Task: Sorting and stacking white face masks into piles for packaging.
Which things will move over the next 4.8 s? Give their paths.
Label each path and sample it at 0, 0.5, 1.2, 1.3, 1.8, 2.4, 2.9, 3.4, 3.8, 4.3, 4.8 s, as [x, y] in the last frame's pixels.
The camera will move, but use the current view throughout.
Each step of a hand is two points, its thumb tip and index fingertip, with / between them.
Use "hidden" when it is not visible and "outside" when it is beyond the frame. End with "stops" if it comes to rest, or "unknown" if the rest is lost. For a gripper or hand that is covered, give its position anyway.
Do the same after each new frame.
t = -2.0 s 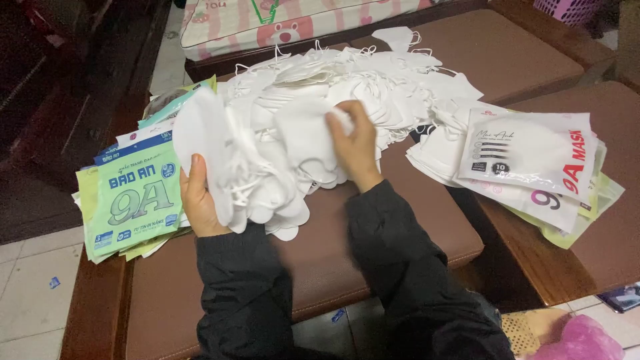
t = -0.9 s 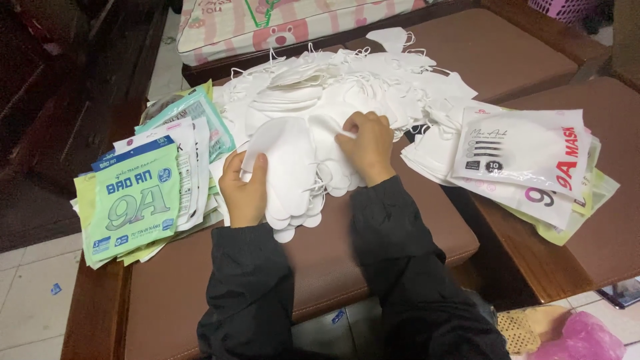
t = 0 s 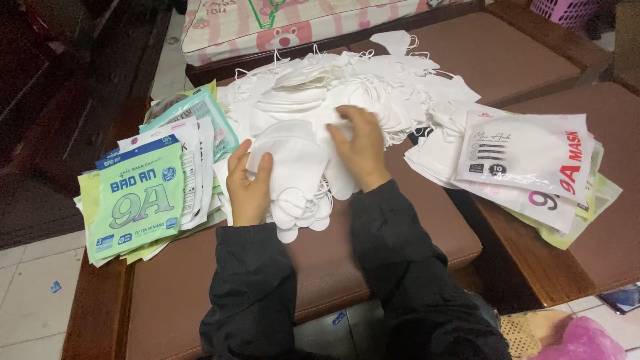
stack of white face masks: [286, 170] [282, 168] [274, 166] [274, 170] [281, 171] [277, 169] [281, 175] [279, 169] [280, 169] [283, 173] [279, 168]
white face mask: hidden hidden [337, 147] [303, 157] hidden hidden hidden hidden hidden hidden hidden
white face mask: hidden hidden hidden hidden [335, 135] [338, 124] [291, 153] hidden hidden hidden hidden
left hand: [269, 155]/[267, 153] [261, 153]/[257, 150] [244, 154]/[240, 147] [253, 155]/[228, 140] [260, 163]/[246, 139] [255, 163]/[261, 150] [263, 149]/[270, 143] [254, 155]/[248, 148] [256, 155]/[248, 146] [259, 157]/[257, 143] [251, 164]/[247, 158]
right hand: [330, 127]/[337, 109] [358, 119]/[362, 114] [336, 137]/[338, 128] [306, 148]/[310, 134] [339, 119]/[345, 105] [357, 110]/[364, 105] [303, 136]/[309, 127] [353, 134]/[367, 110] [364, 124]/[363, 110] [341, 113]/[344, 108] [351, 121]/[361, 104]

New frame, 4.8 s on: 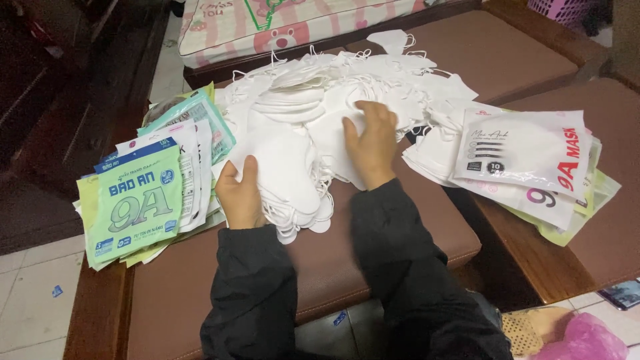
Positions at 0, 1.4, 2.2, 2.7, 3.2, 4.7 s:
stack of white face masks: [277, 170] [242, 162] [247, 165] [254, 167] [254, 167] [244, 165]
left hand: [249, 167]/[245, 161] [214, 158]/[208, 152] [216, 168]/[176, 160] [225, 163]/[223, 152] [226, 162]/[223, 153] [215, 153]/[217, 162]
right hand: [348, 122]/[357, 105] [351, 120]/[356, 111] [296, 165]/[303, 133] [293, 167]/[303, 140] [301, 151]/[306, 144] [311, 125]/[306, 120]

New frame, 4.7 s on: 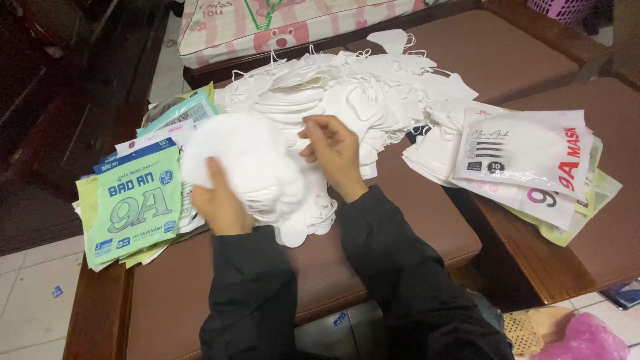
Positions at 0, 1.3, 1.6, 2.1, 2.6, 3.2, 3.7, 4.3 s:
stack of white face masks: [243, 165] [241, 164] [264, 178] [267, 180] [271, 187] [259, 173] [222, 164] [224, 164]
white face mask: hidden [330, 127] [291, 149] [300, 162] [292, 171] [305, 140] hidden hidden
left hand: [213, 153]/[216, 162] [217, 159]/[210, 155] [252, 155]/[249, 146] [251, 157]/[256, 154] [253, 160]/[259, 159] [238, 164]/[246, 166] [187, 164]/[196, 153] [193, 161]/[194, 160]
right hand: [311, 125]/[306, 120] [366, 101]/[368, 103] [321, 119]/[324, 115] [322, 124]/[325, 121] [302, 135]/[304, 131] [341, 113]/[344, 112] [322, 128]/[322, 124] [315, 139]/[318, 135]

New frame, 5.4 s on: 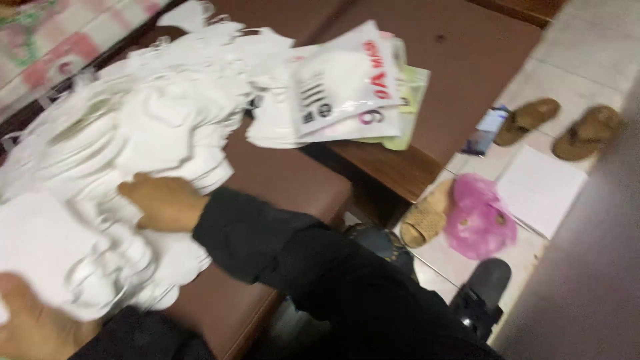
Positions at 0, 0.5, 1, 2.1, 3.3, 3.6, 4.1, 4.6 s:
stack of white face masks: [58, 255] hidden hidden [112, 238] [66, 237] [51, 244] [32, 248] [43, 247]
white face mask: [125, 205] [119, 172] hidden hidden hidden hidden hidden hidden
white face mask: hidden hidden hidden [141, 154] [69, 222] [37, 236] hidden hidden
white face mask: hidden hidden hidden hidden [132, 151] [132, 151] [136, 158] [116, 161]
right hand: [135, 227]/[125, 201] [116, 166]/[126, 157] [85, 278]/[72, 255] [166, 170]/[153, 171] [85, 189]/[83, 157] [63, 226]/[57, 203] [176, 177]/[141, 144] [143, 140]/[144, 142]

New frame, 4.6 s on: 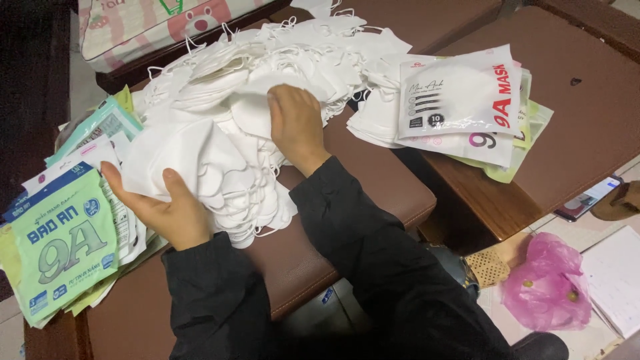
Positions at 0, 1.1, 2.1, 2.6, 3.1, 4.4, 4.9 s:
stack of white face masks: [180, 160] [210, 167] [205, 171] [189, 167] [197, 167] [202, 166] [211, 172]
white face mask: hidden [263, 114] [215, 158] hidden hidden hidden hidden
white face mask: hidden hidden hidden [263, 110] [260, 76] hidden hidden
white face mask: hidden hidden hidden hidden hidden [246, 94] [212, 155]
left hand: [165, 175]/[106, 167] [189, 172]/[151, 153] [182, 162]/[179, 158] [156, 181]/[81, 184] [168, 174]/[162, 162] [172, 170]/[171, 166] [161, 161]/[184, 158]
right hand: [274, 99]/[271, 101] [264, 145]/[258, 111] [223, 129]/[220, 123] [266, 135]/[260, 110] [280, 90]/[277, 82] [264, 107]/[260, 101] [232, 126]/[225, 118]

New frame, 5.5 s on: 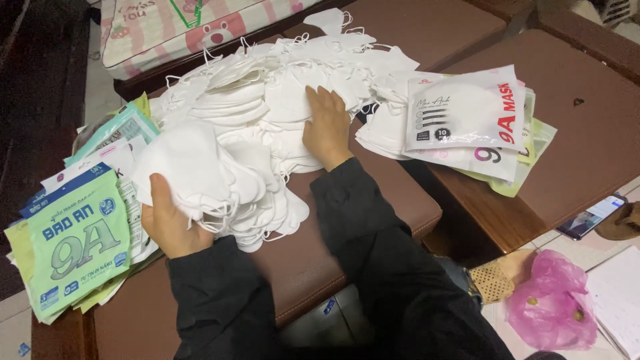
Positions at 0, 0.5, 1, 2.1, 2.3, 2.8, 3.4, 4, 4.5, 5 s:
stack of white face masks: [192, 170] [199, 172] [229, 186] [226, 179] [225, 178] [225, 179] [226, 179] [223, 180] stops
white face mask: [300, 98] [307, 89] [232, 168] hidden hidden hidden hidden hidden hidden hidden
white face mask: hidden hidden hidden [294, 103] [294, 103] [294, 103] [283, 109] [267, 129] [252, 146] [228, 169]
left hand: [157, 177]/[149, 184] [165, 173]/[153, 173] [198, 166]/[210, 168] [208, 163]/[196, 162] [210, 163]/[196, 162] [210, 163]/[197, 162] [209, 164]/[197, 162] [206, 161]/[197, 163] [212, 162]/[199, 161] [207, 162]/[209, 161]
right hand: [312, 124]/[309, 92] [307, 106]/[304, 102] [244, 145]/[241, 136] [291, 128]/[294, 105] [297, 126]/[299, 110] [298, 133]/[297, 111] [284, 135]/[291, 128] [290, 107]/[289, 99] [263, 124]/[261, 120] [245, 143]/[244, 139]

